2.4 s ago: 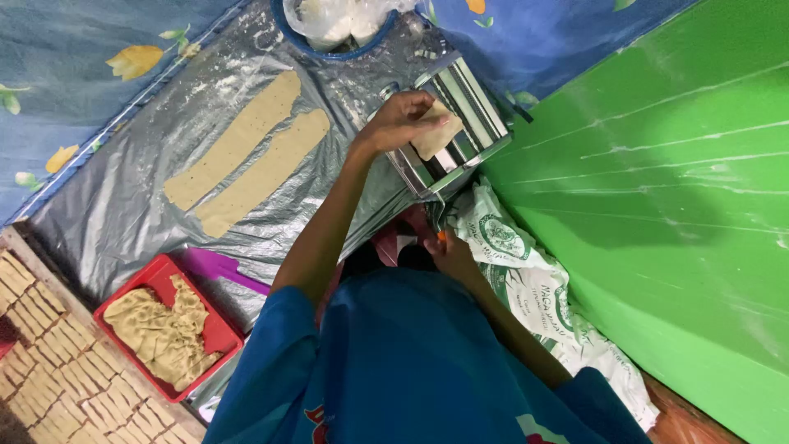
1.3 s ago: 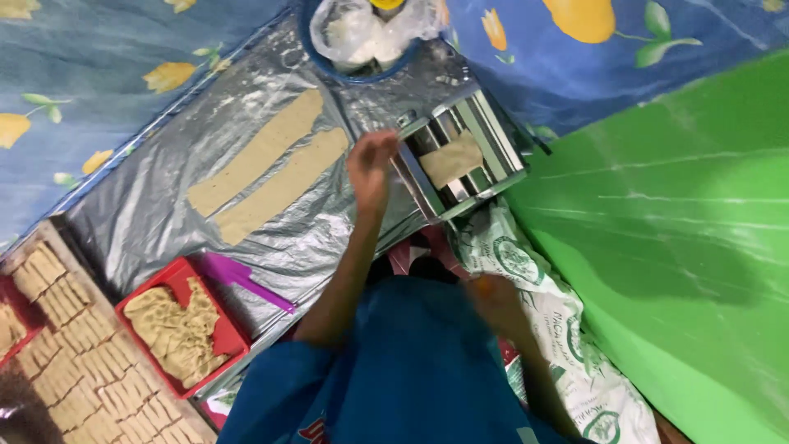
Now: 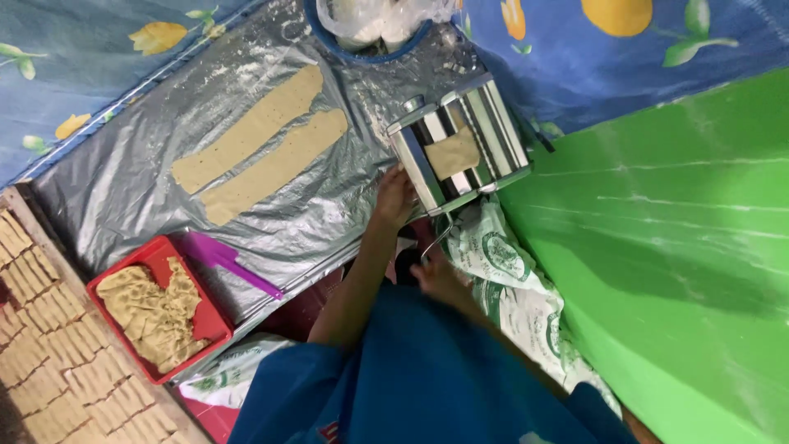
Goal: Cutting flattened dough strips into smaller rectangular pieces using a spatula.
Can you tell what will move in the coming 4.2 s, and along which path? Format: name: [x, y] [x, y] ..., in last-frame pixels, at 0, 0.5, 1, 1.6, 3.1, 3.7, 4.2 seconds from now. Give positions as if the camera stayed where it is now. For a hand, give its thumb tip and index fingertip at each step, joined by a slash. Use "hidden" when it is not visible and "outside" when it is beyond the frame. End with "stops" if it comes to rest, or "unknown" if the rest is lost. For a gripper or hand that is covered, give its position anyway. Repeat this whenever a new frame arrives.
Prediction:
flattened dough strip: [452, 153] [440, 155] [385, 180] [383, 183] stops
pasta machine crank with orange handle: [427, 260] [472, 278] [485, 232] [423, 266] [434, 248] [460, 271] [502, 218]
left hand: [405, 167]/[412, 165] [388, 164]/[392, 166] [360, 165]/[369, 176] [355, 167]/[369, 177] [343, 176]/[359, 176] [339, 179]/[350, 176] [334, 186]/[349, 184]
right hand: [409, 272]/[417, 272] [449, 277]/[467, 305] [478, 230]/[489, 244] [407, 288]/[412, 289] [415, 254]/[433, 266] [440, 273]/[458, 298] [500, 216]/[506, 236]

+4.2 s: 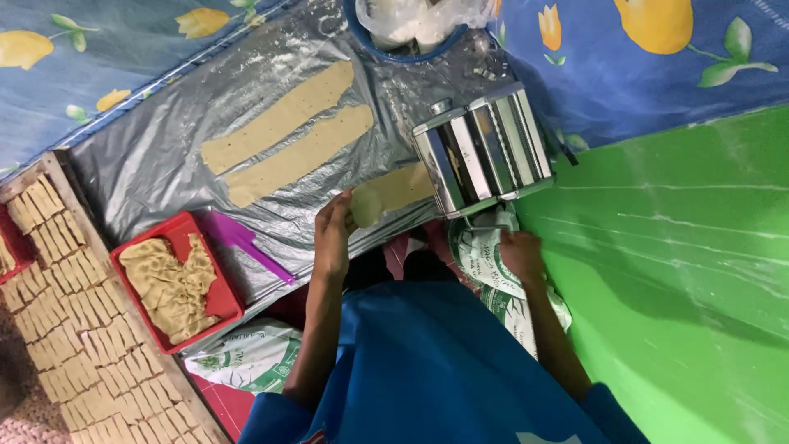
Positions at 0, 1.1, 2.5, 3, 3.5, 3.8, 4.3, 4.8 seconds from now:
flattened dough strip: [391, 192] [383, 194] [427, 191] [391, 204] [345, 191] [357, 186] [347, 189] [347, 175]
pasta machine crank with orange handle: [505, 236] hidden [464, 285] stops
left hand: [346, 192]/[360, 191] [333, 204]/[343, 200] [362, 219]/[370, 211] [346, 217]/[361, 214] [275, 217]/[288, 212] [276, 220]/[278, 209] [280, 228]/[263, 215] [282, 232]/[266, 222]
right hand: [504, 234]/[508, 253] [401, 246]/[398, 234] [499, 154]/[499, 160] [440, 183]/[440, 171] [420, 136]/[414, 126] [428, 133]/[437, 126] [439, 121]/[439, 118] [367, 167]/[362, 154]

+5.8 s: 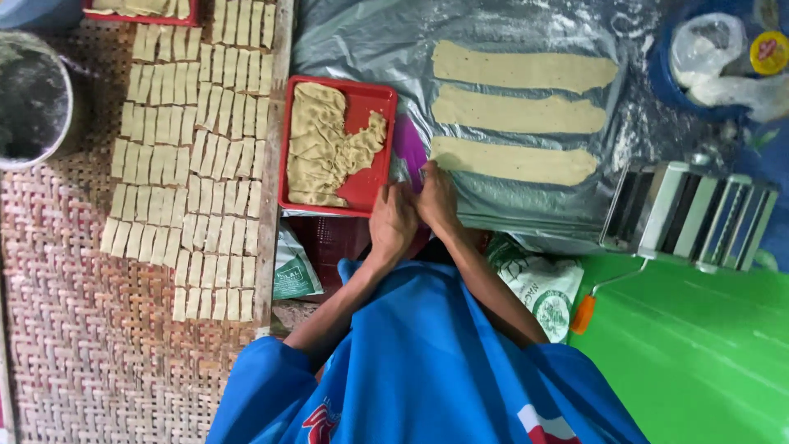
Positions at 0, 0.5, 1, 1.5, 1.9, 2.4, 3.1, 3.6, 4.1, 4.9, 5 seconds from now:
purple plastic spatula: [414, 158] [437, 158] [432, 157] [425, 152] [424, 154] [431, 184] [452, 203] [440, 171] [443, 161] stops
left hand: [409, 207]/[405, 188] [402, 200]/[405, 183] [408, 202]/[412, 186] [407, 203]/[412, 187] [406, 204]/[411, 186] [409, 197]/[415, 181] [431, 161]/[432, 158] [358, 159]/[361, 161] [373, 158]/[366, 159] [436, 171]/[444, 154] [437, 171]/[445, 154]
right hand: [402, 185]/[423, 170] [444, 196]/[449, 187] [442, 194]/[451, 188] [437, 184]/[441, 195] [435, 189]/[439, 199] [446, 221]/[447, 227] [467, 238]/[459, 250] [457, 204]/[461, 206] [450, 196]/[454, 196] stops

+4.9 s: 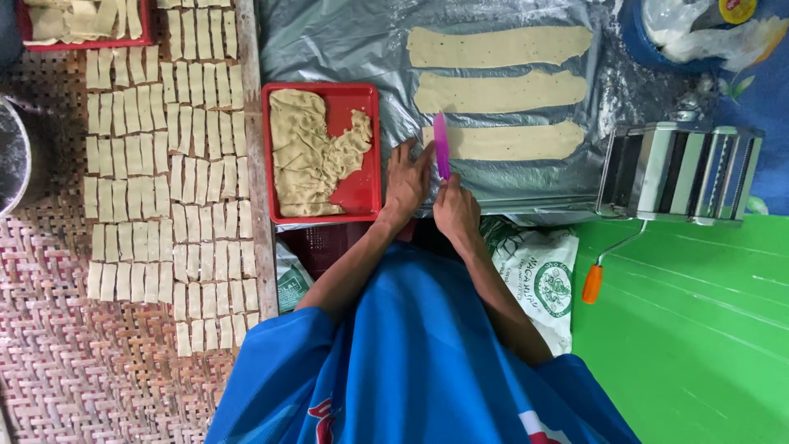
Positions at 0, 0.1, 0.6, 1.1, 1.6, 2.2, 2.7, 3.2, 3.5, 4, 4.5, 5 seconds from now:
purple plastic spatula: [441, 147] [441, 149] [439, 146] [438, 152] [440, 169] [448, 153] [448, 150] [448, 148] [447, 146] [445, 146] [449, 178] [462, 147]
left hand: [428, 164]/[434, 146] [428, 164]/[435, 146] [429, 166]/[434, 146] [427, 167]/[431, 142] [426, 166]/[425, 140] [438, 168]/[439, 140] stops
right hand: [443, 185]/[448, 185] [443, 186]/[448, 186] [439, 185]/[442, 184] [439, 193]/[441, 192] [441, 209]/[444, 206] [447, 189]/[451, 194] [447, 185]/[451, 190] [444, 188]/[449, 189] [444, 184]/[447, 186] [438, 179]/[444, 187] [447, 215]/[448, 220] [457, 186]/[458, 189]

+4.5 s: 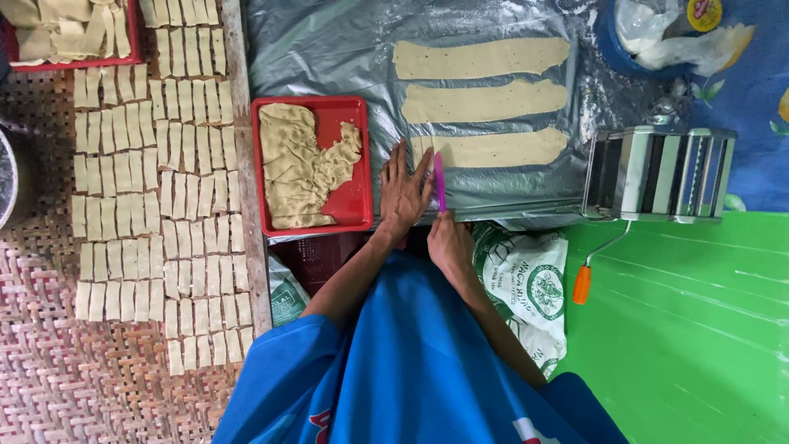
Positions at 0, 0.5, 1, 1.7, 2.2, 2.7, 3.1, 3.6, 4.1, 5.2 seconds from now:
purple plastic spatula: [440, 183] [452, 152] [451, 156] [448, 152] [446, 152] [445, 148] [444, 151] [444, 150] [453, 184] [452, 148]
left hand: [433, 175]/[430, 150] [435, 173]/[434, 148] [443, 171]/[437, 140] [444, 172]/[441, 144] [446, 174]/[443, 145] [446, 170]/[443, 141] [444, 174]/[442, 145] [442, 169]/[441, 144] [445, 173]/[447, 146] [452, 181]/[451, 150]
right hand: [440, 219]/[441, 224] [448, 190]/[450, 193] [452, 188]/[453, 194] [449, 186]/[449, 191] [449, 187]/[448, 192] [441, 185]/[446, 185] [441, 187]/[445, 190] [444, 185]/[443, 190] [462, 217]/[457, 221] [451, 183]/[453, 187]

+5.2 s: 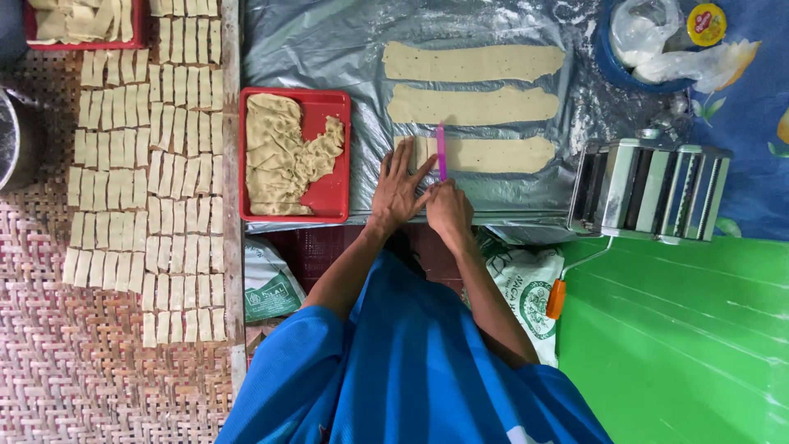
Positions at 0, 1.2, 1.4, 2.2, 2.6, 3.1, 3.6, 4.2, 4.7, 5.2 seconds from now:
purple plastic spatula: [441, 154] [456, 159] [454, 157] [452, 155] [452, 158] [452, 189] [466, 167] [463, 160] stops
left hand: [438, 186]/[438, 156] [443, 192]/[447, 160] [447, 192]/[447, 158] [449, 192]/[449, 160] [450, 194]/[449, 161] [448, 193]/[447, 162] [457, 189]/[459, 160] [456, 191]/[458, 159] [456, 191]/[458, 160] [456, 186]/[449, 154]
right hand: [438, 189]/[441, 193] [455, 193]/[457, 199] [450, 192]/[454, 197] [446, 190]/[449, 197] [449, 190]/[449, 198] [451, 223]/[451, 225] [463, 202]/[463, 207] [459, 195]/[459, 201] stops

